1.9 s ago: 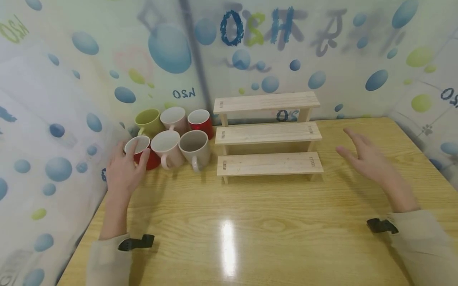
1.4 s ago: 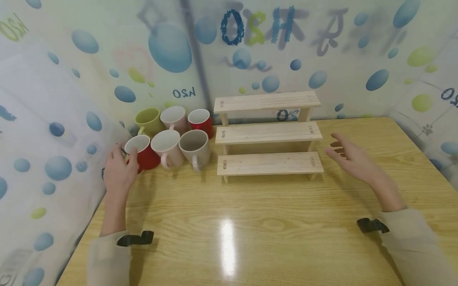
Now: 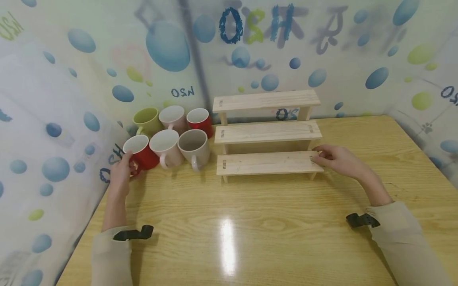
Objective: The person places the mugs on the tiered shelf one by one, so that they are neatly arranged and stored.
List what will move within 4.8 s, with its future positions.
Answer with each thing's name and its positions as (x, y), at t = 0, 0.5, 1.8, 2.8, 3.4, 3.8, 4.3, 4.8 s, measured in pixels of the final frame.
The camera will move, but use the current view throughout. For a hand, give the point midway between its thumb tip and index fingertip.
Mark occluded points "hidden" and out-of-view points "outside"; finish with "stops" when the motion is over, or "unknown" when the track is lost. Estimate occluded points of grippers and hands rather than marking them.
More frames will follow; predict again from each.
large red mug: (142, 153) (142, 153) (124, 137) (175, 114) (213, 102) (240, 98) (266, 92) (279, 88)
left hand: (128, 158) (126, 156) (105, 147) (153, 116) (187, 105) (217, 99) (244, 91) (259, 84)

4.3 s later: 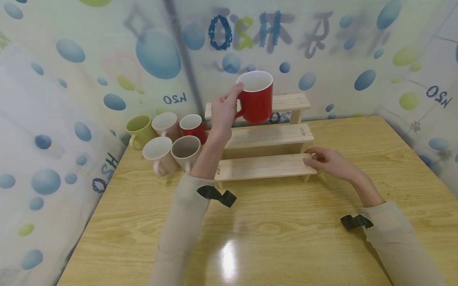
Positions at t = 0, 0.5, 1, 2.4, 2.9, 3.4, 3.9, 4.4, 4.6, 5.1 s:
large red mug: (255, 97) (268, 93) (277, 90) (289, 83) stops
left hand: (234, 96) (249, 89) (261, 84) (271, 76) (268, 73) (256, 73) (231, 77) (208, 87) (200, 92) (171, 105)

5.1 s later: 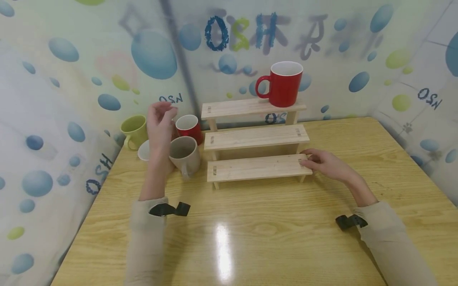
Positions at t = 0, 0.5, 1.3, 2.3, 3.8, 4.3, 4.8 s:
green mug: (135, 130) (135, 130) (135, 130) (136, 131) (125, 148) hidden hidden
left hand: (167, 105) (130, 123) (117, 145) (129, 146) (109, 159) unknown

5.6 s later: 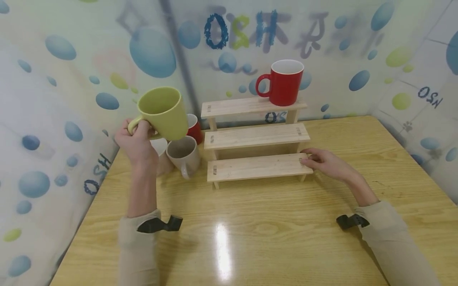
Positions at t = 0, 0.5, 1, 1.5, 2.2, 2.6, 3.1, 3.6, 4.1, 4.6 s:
green mug: (165, 114) (195, 105) (211, 98) (222, 94) (228, 89) (229, 87) stops
left hand: (138, 129) (167, 118) (185, 105) (197, 100) (202, 91) (204, 88) (205, 86) (205, 84) (188, 85) (170, 98)

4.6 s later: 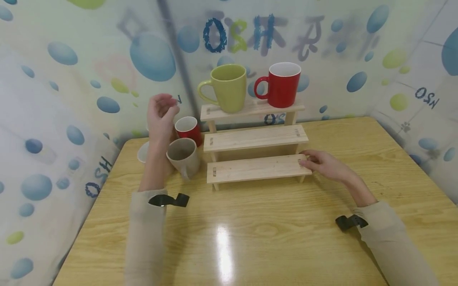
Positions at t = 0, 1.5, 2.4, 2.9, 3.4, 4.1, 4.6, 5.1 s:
pale pink mug: (144, 154) (144, 154) (144, 154) (154, 158) (154, 160) (133, 152) (134, 142) (166, 135)
left hand: (170, 101) (135, 155) (153, 172) (156, 171) (143, 175) (122, 171) (123, 163) (153, 154)

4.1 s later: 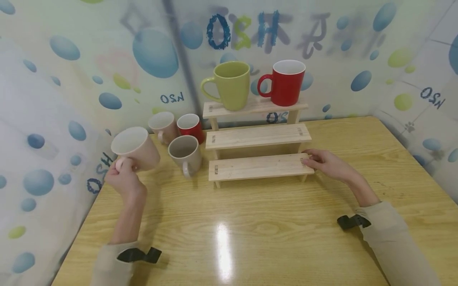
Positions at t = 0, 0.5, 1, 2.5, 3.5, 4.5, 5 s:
pale pink mug: (137, 149) (138, 138) (172, 130) (260, 127) (285, 119) (291, 118) (291, 118)
left hand: (124, 168) (125, 160) (155, 151) (235, 138) (260, 120) (266, 117) (267, 117)

